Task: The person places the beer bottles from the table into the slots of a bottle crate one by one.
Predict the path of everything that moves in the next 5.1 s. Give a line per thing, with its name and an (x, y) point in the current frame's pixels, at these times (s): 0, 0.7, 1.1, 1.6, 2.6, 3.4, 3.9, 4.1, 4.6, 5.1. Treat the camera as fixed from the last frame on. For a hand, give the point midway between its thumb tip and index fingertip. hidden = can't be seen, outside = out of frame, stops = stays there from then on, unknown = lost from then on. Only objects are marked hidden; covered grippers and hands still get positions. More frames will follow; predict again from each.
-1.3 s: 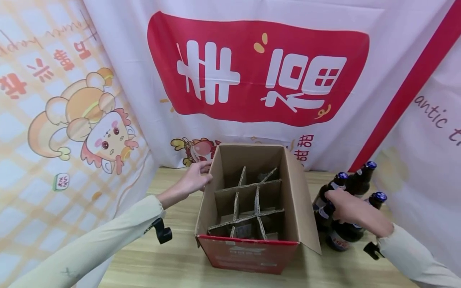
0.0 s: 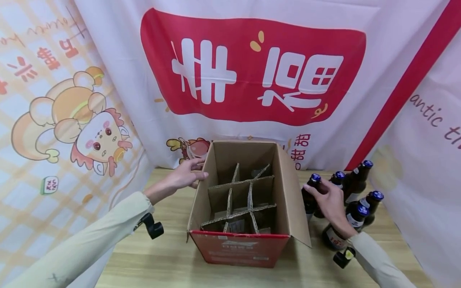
brown beer bottle with blue cap: (310, 197) (323, 183) (327, 155) (289, 143) (232, 158) (228, 169) (228, 176) stops
right hand: (303, 184) (329, 156) (331, 127) (295, 106) (227, 128) (220, 153) (223, 172) (222, 169) (235, 150) (270, 138)

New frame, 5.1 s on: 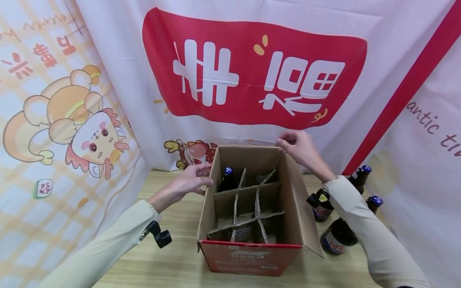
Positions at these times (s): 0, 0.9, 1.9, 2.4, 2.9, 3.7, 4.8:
brown beer bottle with blue cap: (323, 208) (326, 202) (314, 186) (313, 183) (312, 180) (331, 161) (271, 144)
right hand: (272, 142) (328, 180) (313, 172) (311, 170) (317, 157) (346, 123) (281, 102)

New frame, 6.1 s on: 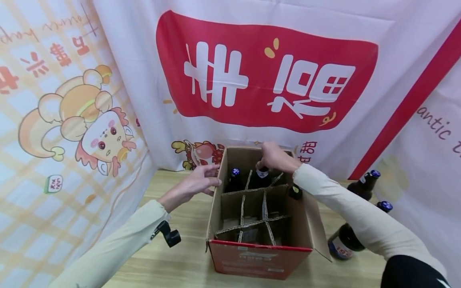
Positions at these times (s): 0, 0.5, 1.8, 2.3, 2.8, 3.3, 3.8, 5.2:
brown beer bottle with blue cap: (346, 240) (346, 240) (346, 240) (346, 240) (352, 227) (334, 198) (327, 188) (342, 180)
right hand: (255, 166) (256, 169) (293, 151) (326, 193) (355, 219) (328, 187) (325, 176) (339, 151)

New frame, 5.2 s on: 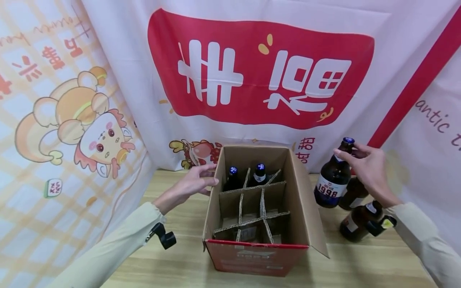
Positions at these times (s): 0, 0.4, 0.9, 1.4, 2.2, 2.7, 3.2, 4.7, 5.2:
brown beer bottle with blue cap: (333, 178) (334, 162) (321, 153) (290, 155) (240, 180) (231, 188) (230, 198) (228, 211) (229, 210)
right hand: (336, 147) (339, 133) (332, 116) (290, 117) (236, 147) (228, 154) (224, 172) (220, 194) (228, 177)

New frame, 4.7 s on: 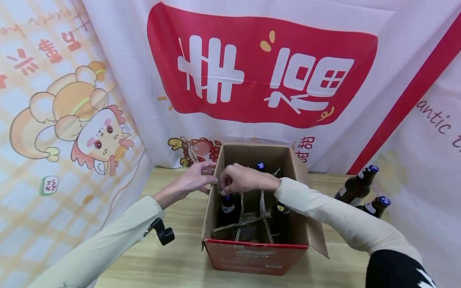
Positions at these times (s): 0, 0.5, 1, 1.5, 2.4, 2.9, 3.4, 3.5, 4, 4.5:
brown beer bottle with blue cap: (372, 210) (372, 210) (372, 210) (372, 210) (372, 210) (372, 210) (352, 209) (348, 209) (330, 194) (328, 192)
right hand: (219, 193) (228, 176) (252, 162) (277, 153) (319, 160) (351, 191) unknown

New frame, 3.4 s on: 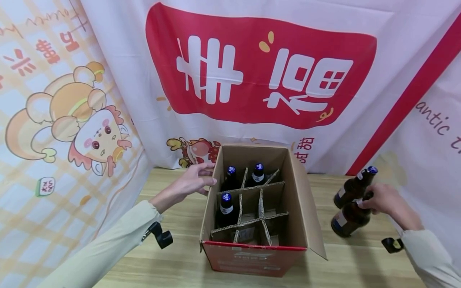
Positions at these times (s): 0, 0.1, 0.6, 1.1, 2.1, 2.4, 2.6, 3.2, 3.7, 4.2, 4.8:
brown beer bottle with blue cap: (349, 215) (347, 214) (329, 198) (326, 196) (332, 196) (336, 192) (338, 189) (343, 178) (328, 163) (301, 157) (259, 176)

